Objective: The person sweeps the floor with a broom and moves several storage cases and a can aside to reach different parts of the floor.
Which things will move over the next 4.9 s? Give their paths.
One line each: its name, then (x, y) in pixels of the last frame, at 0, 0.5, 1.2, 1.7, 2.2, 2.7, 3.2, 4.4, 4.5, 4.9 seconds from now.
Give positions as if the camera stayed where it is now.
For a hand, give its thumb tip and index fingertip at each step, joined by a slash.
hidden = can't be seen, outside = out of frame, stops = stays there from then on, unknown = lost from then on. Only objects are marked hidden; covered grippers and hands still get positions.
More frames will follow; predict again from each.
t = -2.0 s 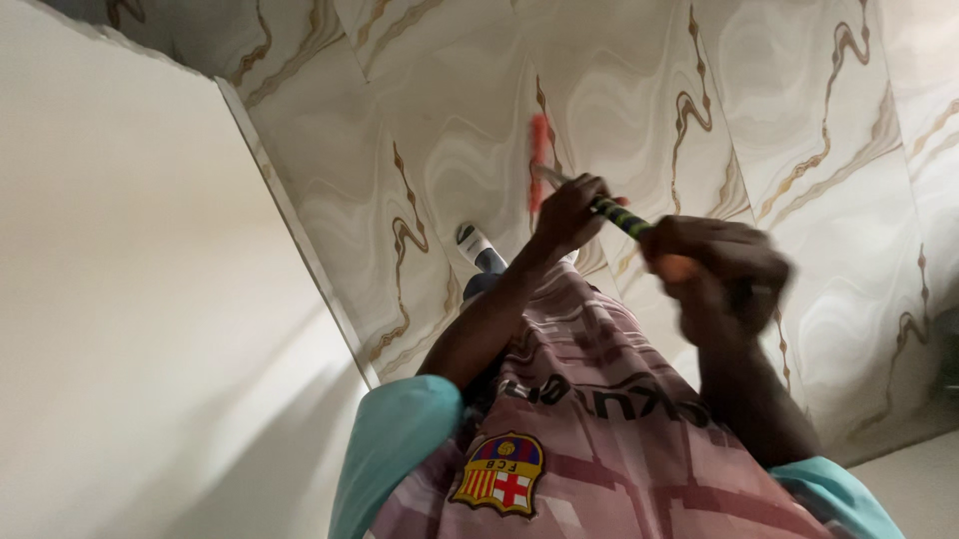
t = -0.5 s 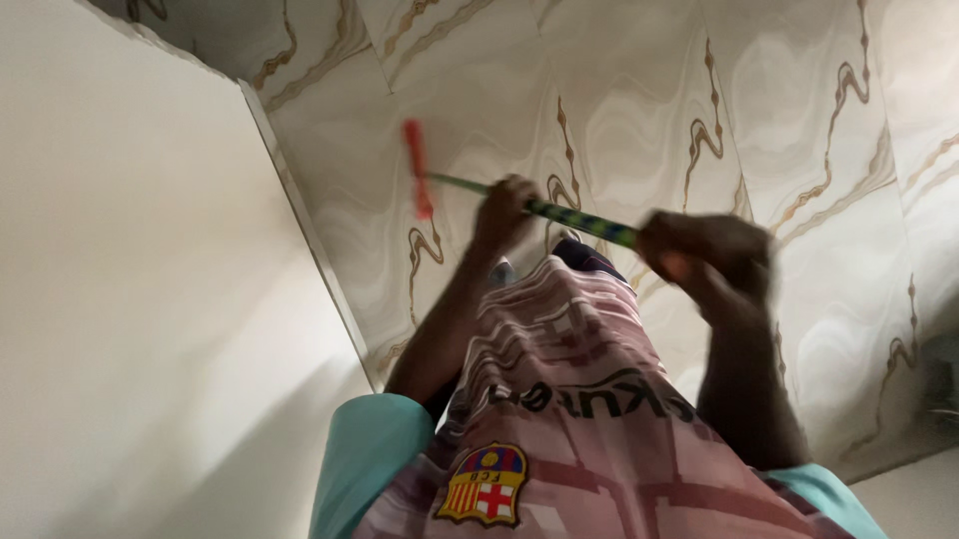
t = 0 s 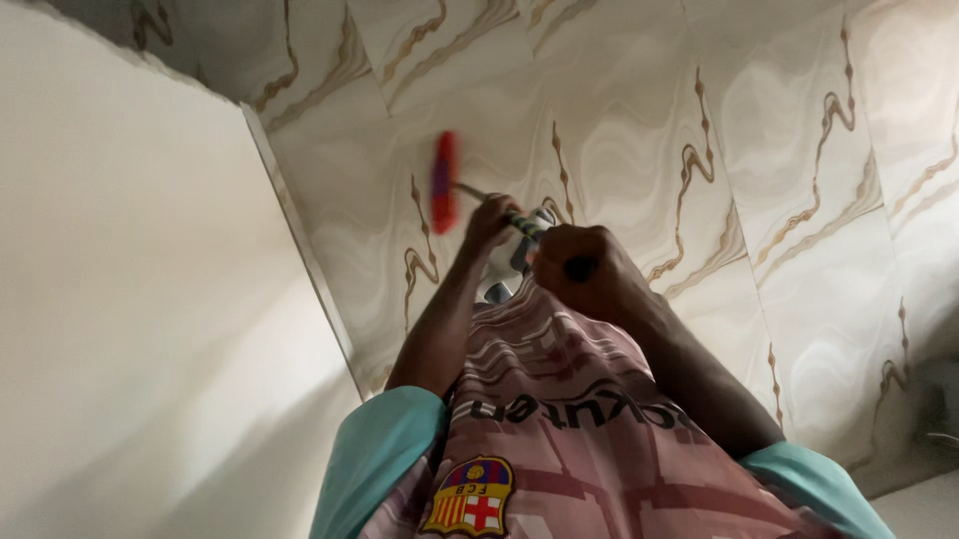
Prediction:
red broom with green and blue striped handle: (517, 222) (602, 180) (576, 139) (636, 111) (486, 102) (579, 73) (514, 41) outside outside (491, 7)
left hand: (520, 215)/(515, 215) (588, 191)/(591, 190) (562, 166)/(565, 152) (631, 133)/(626, 125) (490, 125)/(482, 118) (584, 114)/(593, 97) (520, 79)/(520, 73) (508, 34)/(512, 21) (474, 28)/(474, 20) (490, 53)/(489, 51)
right hand: (543, 263)/(555, 268) (632, 227)/(660, 236) (629, 139)/(643, 155) (669, 133)/(693, 141) (568, 47)/(583, 85) (574, 50)/(590, 66) outside/(584, 2) outside outside outside

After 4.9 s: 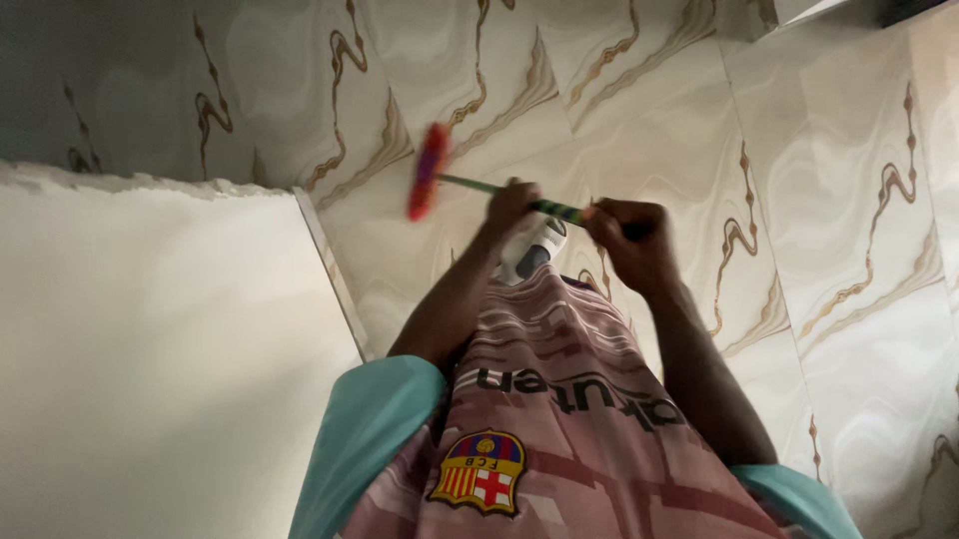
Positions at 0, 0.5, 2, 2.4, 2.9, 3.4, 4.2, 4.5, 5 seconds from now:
red broom with green and blue striped handle: (539, 205) (620, 190) (507, 118) (521, 115) (513, 77) (425, 84) outside (445, 42) outside
left hand: (535, 203)/(533, 201) (626, 193)/(606, 191) (522, 120)/(499, 123) (543, 132)/(528, 133) (557, 107)/(533, 109) (444, 100)/(440, 96) (477, 49)/(481, 41) (456, 67)/(449, 72) (600, 38)/(581, 37)
right hand: (588, 217)/(582, 230) (673, 224)/(690, 243) (596, 136)/(588, 147) (537, 120)/(548, 128) (511, 60)/(530, 85) (452, 63)/(455, 84) outside outside/(497, 19) outside

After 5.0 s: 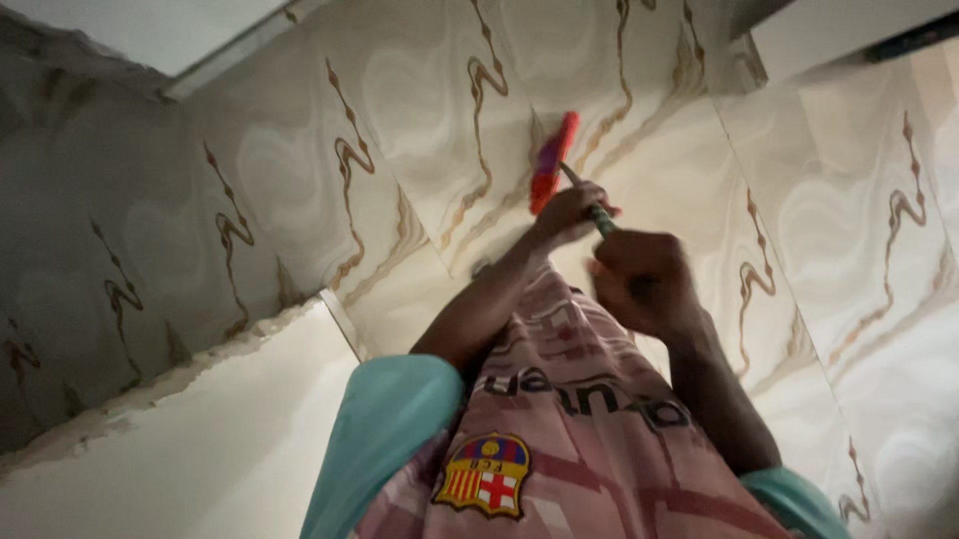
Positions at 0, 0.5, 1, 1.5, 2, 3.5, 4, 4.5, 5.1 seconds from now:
red broom with green and blue striped handle: (595, 211) (495, 189) (581, 183) (528, 156) (429, 137) (458, 81) (462, 26) (449, 57) outside
left hand: (621, 213)/(601, 208) (493, 183)/(490, 186) (582, 177)/(574, 184) (565, 157)/(549, 158) (459, 143)/(455, 146) (498, 107)/(492, 107) (510, 79)/(501, 81) (468, 78)/(458, 80) (541, 33)/(519, 33)
right hand: (594, 258)/(620, 275) (572, 199)/(572, 216) (619, 208)/(622, 219) (602, 189)/(619, 216) (444, 119)/(458, 158) (421, 67)/(437, 84) outside/(470, 1) (486, 23)/(481, 44) outside

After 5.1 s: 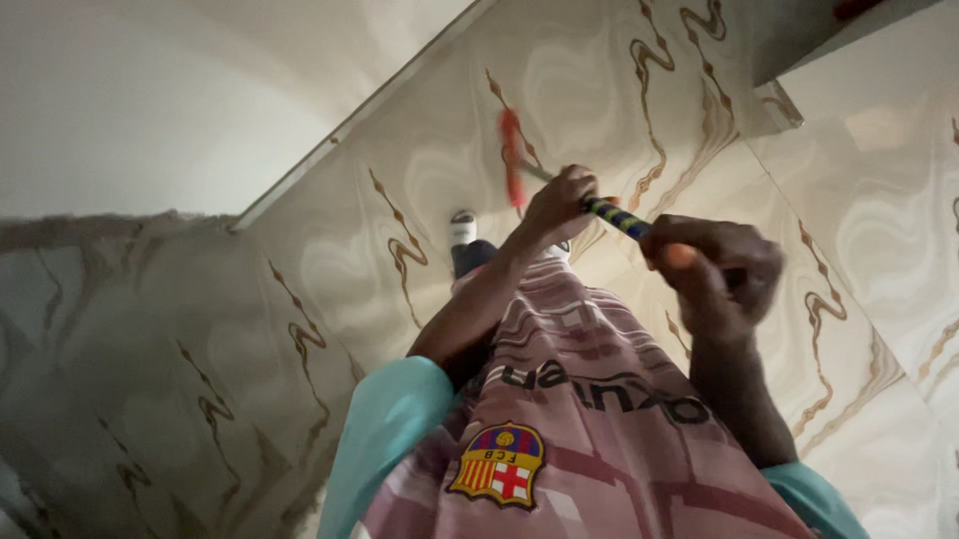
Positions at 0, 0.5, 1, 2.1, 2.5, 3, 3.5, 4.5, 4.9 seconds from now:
red broom with green and blue striped handle: (593, 205) (443, 171) (477, 132) (481, 76) (566, 38) (558, 7) outside outside outside
left hand: (614, 204)/(590, 200) (460, 180)/(450, 182) (525, 151)/(511, 152) (493, 103)/(499, 92) (557, 83)/(566, 73) (548, 45)/(558, 38) outside (641, 27)/(646, 26) (621, 53)/(626, 50)
right hand: (676, 249)/(666, 264) (490, 134)/(494, 171) (411, 131)/(443, 160) (476, 62)/(492, 103) (663, 7)/(631, 67) outside/(615, 6) outside outside outside

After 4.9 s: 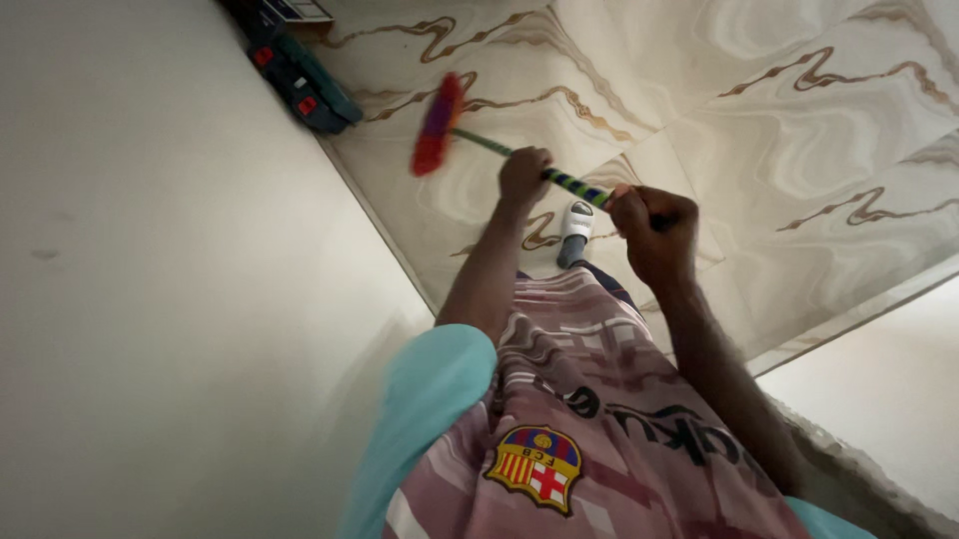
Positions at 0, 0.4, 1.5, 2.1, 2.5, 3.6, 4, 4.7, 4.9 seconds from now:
red broom with green and blue striped handle: (550, 175) (606, 187) (523, 246) (493, 250) (518, 229) (536, 165) (616, 162) (586, 191) (610, 170)
left hand: (547, 167)/(545, 162) (605, 186)/(603, 182) (538, 232)/(534, 228) (511, 222)/(510, 221) (539, 203)/(535, 196) (534, 160)/(525, 156) (621, 155)/(600, 158) (594, 179)/(574, 186) (632, 163)/(607, 172)
right hand: (631, 188)/(619, 215) (897, 219)/(849, 246) (659, 189)/(645, 202) (578, 273)/(582, 289) (560, 320)/(604, 328) (667, 189)/(658, 228) (777, 210)/(760, 259) (612, 249)/(658, 273) (658, 255)/(693, 271)

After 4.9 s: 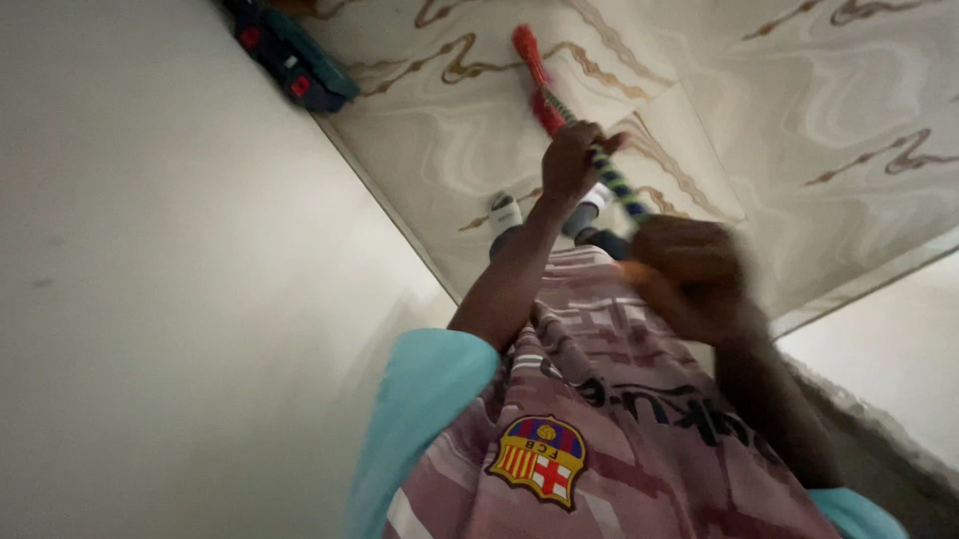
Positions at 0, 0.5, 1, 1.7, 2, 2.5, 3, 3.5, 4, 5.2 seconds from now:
red broom with green and blue striped handle: (598, 157) (588, 201) (680, 191) (554, 200) (553, 180) (590, 216) (623, 198) (714, 274) (742, 184) (690, 181)
left hand: (629, 139)/(602, 149) (599, 186)/(576, 195) (669, 170)/(650, 174) (576, 188)/(562, 202) (586, 159)/(571, 165) (626, 208)/(603, 217) (641, 191)/(617, 193) (703, 263)/(673, 257) (716, 182)/(699, 178) (660, 188)/(666, 185)
right hand: (637, 268)/(678, 282) (822, 220)/(773, 246) (762, 293)/(786, 326) (607, 246)/(619, 259) (535, 286)/(577, 288) (754, 310)/(735, 326) (630, 318)/(674, 327) (804, 380)/(850, 398) (785, 309)/(831, 330) (743, 296)/(698, 313)

